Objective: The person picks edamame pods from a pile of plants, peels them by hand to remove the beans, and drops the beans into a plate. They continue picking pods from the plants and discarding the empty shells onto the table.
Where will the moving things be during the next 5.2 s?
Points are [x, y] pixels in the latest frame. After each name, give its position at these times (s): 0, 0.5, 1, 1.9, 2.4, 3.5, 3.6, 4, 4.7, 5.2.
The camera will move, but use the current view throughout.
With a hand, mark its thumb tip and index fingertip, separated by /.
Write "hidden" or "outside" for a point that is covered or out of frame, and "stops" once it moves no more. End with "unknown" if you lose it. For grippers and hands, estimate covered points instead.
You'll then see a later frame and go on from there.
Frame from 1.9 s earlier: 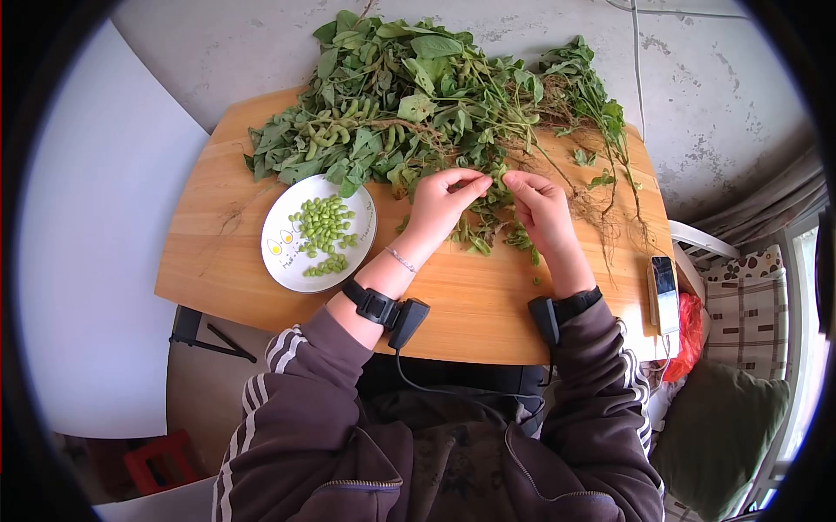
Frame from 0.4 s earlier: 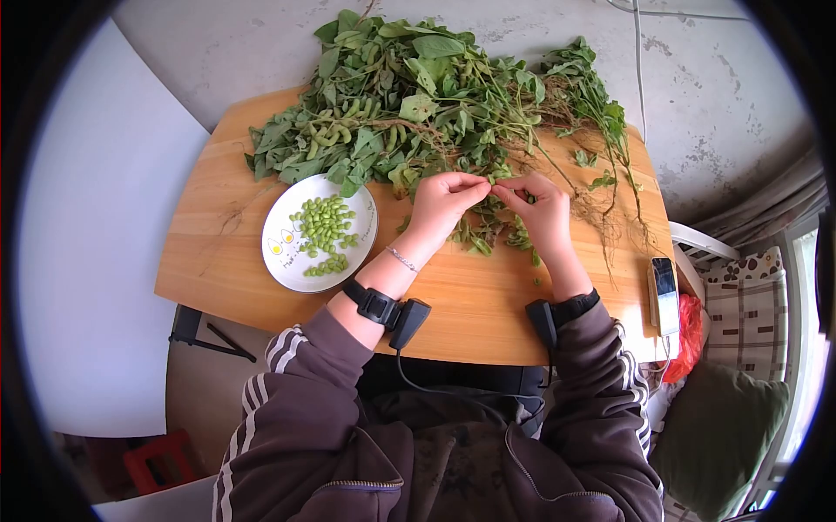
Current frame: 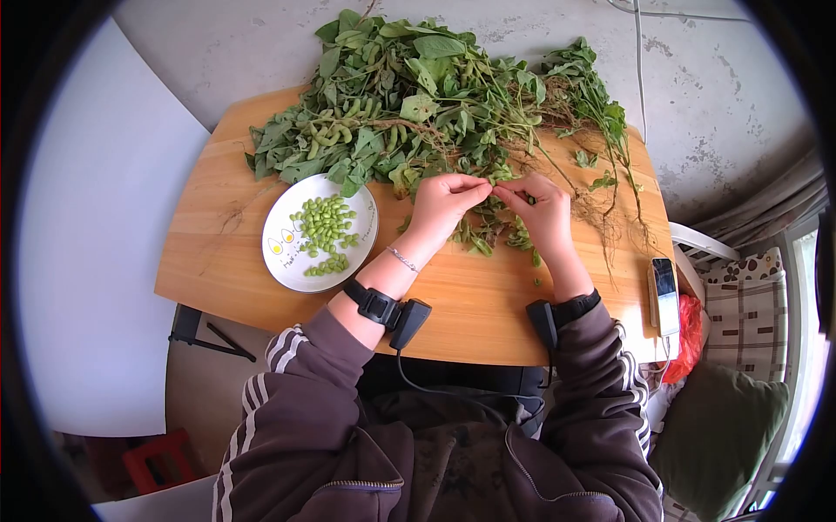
left hand: [488, 186]/[488, 183] [487, 188]/[489, 187] [484, 194]/[482, 194] [489, 184]/[491, 194] [484, 184]/[488, 187] [486, 183]/[488, 182] [485, 182]/[489, 181] [475, 179]/[471, 185] [490, 189]/[491, 182] [493, 184]/[492, 176]
right hand: [500, 192]/[506, 187] [496, 195]/[501, 190] [493, 200]/[497, 195] [499, 194]/[503, 191] [497, 195]/[501, 190] [511, 181]/[509, 187] [512, 181]/[508, 186] [524, 175]/[520, 182] [509, 183]/[510, 191] [509, 183]/[505, 190]

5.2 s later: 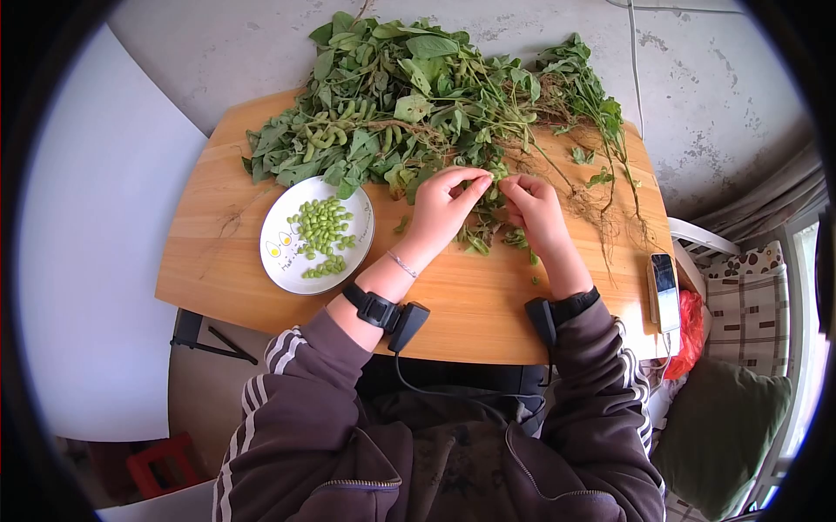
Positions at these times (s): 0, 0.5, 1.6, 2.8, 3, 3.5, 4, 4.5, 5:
green edamame pod: [496, 180] [511, 199] [493, 178] [473, 192] [475, 201] [495, 179] [492, 175] [500, 185] [501, 189]
left hand: [488, 182]/[486, 175] [506, 209]/[511, 197] [485, 185]/[483, 181] [460, 160]/[480, 164] [476, 168]/[488, 168] [489, 188]/[485, 183] [483, 185]/[481, 177] [493, 195]/[491, 183] [493, 195]/[491, 186]
right hand: [505, 181]/[500, 189] [509, 184]/[505, 191] [503, 178]/[497, 180] [485, 194]/[481, 201] [477, 207]/[474, 200] [505, 177]/[498, 178] [519, 165]/[500, 186] [506, 168]/[512, 203] [503, 173]/[510, 206]

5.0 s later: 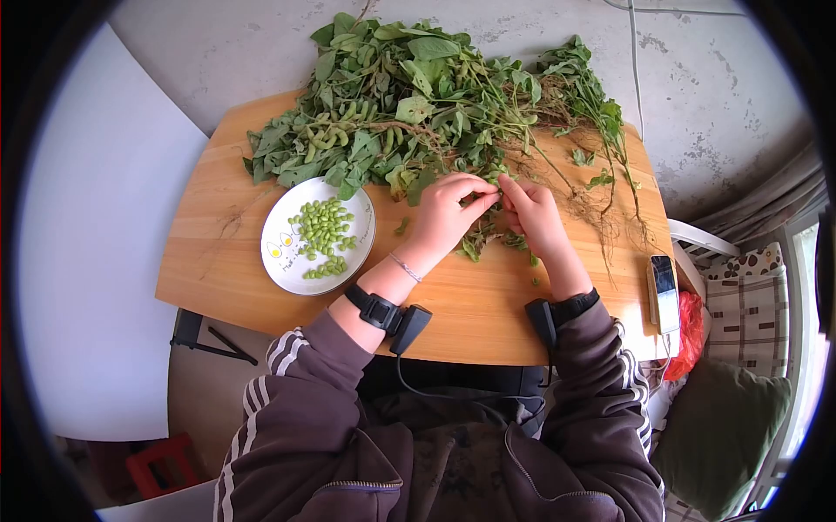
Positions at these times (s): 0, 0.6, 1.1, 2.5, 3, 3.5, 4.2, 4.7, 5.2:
green edamame pod: hidden hidden [465, 222] [494, 175] [487, 176] [491, 176] [486, 182] stops
left hand: [495, 197]/[492, 188] [488, 187]/[493, 182] [467, 166]/[472, 162] [486, 181]/[490, 174] [484, 182]/[484, 178] [483, 180]/[487, 173] [483, 188]/[482, 182] [479, 191]/[477, 187] [480, 189]/[478, 189]
right hand: [504, 175]/[511, 207] [503, 177]/[508, 208] [470, 220]/[485, 241] [497, 184]/[486, 188] [492, 188]/[484, 184] [495, 185]/[491, 181] [490, 193]/[491, 183] [486, 198]/[486, 189] [488, 194]/[487, 194]

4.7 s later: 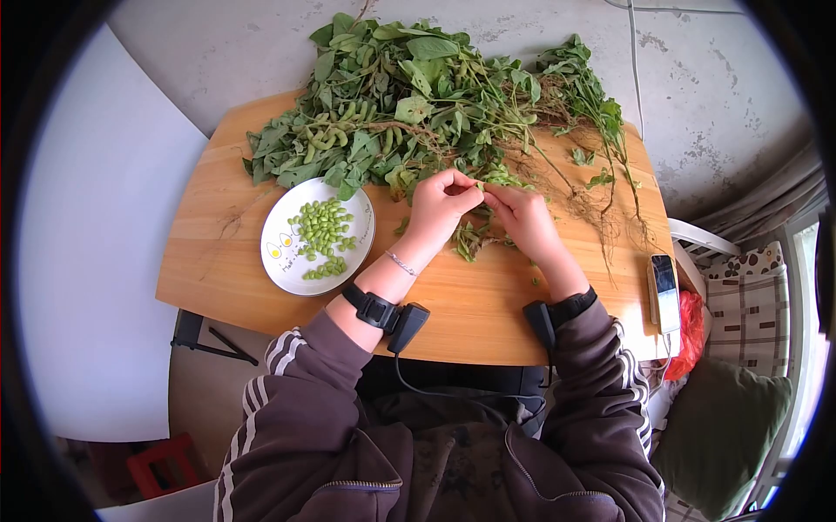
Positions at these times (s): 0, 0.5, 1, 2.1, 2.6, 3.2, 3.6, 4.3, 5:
green edamame pod: [481, 187] [483, 185] [488, 183] [490, 176] [492, 175] [510, 196] [509, 201] [496, 180] [487, 184]
left hand: [479, 191]/[476, 187] [480, 189]/[478, 189] [477, 183]/[481, 184] [483, 183]/[479, 171] [483, 181]/[484, 174] [498, 194]/[502, 184] [499, 199]/[500, 193] [488, 184]/[491, 182] [482, 190]/[481, 181]
right hand: [485, 197]/[485, 189] [488, 194]/[487, 193] [495, 186]/[487, 198] [496, 184]/[491, 185] [494, 189]/[493, 182] [509, 182]/[496, 182] [505, 184]/[498, 192] [503, 177]/[497, 193] [492, 190]/[492, 187]

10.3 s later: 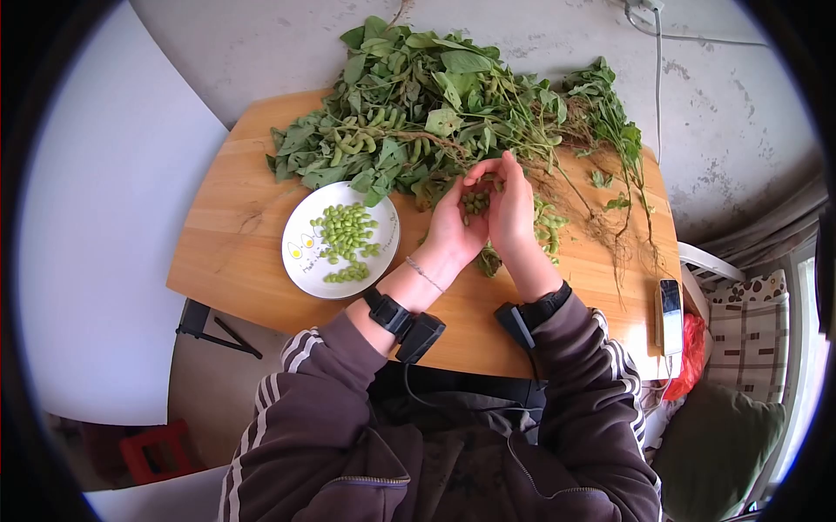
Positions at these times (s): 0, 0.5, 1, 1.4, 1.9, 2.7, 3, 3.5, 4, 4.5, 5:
handful of shelled green beans: [475, 202] [469, 207] [470, 206] [468, 204] [465, 207] [343, 218] [348, 224] stops
leafy edamame plant with roots: [513, 124] [513, 124] [513, 124] [513, 124] [513, 124] [513, 124] [513, 124] [513, 124] [513, 124] [519, 127] [538, 97]
left hand: [458, 178]/[475, 176] [455, 179]/[474, 175] [460, 179]/[472, 173] [452, 180]/[470, 178] [454, 180]/[464, 183] [335, 182]/[330, 209] [325, 187]/[340, 204] [350, 203]/[346, 197] [505, 182]/[505, 169] [493, 187]/[495, 174] [494, 179]/[494, 172]
right hand: [508, 154]/[480, 173] [495, 168]/[470, 177] [486, 176]/[474, 163] [492, 172]/[475, 172] [523, 155]/[511, 169] [521, 155]/[511, 166] [518, 156]/[509, 167] [502, 159]/[493, 159] [516, 158]/[516, 153] [561, 174]/[569, 172] [582, 159]/[584, 157]

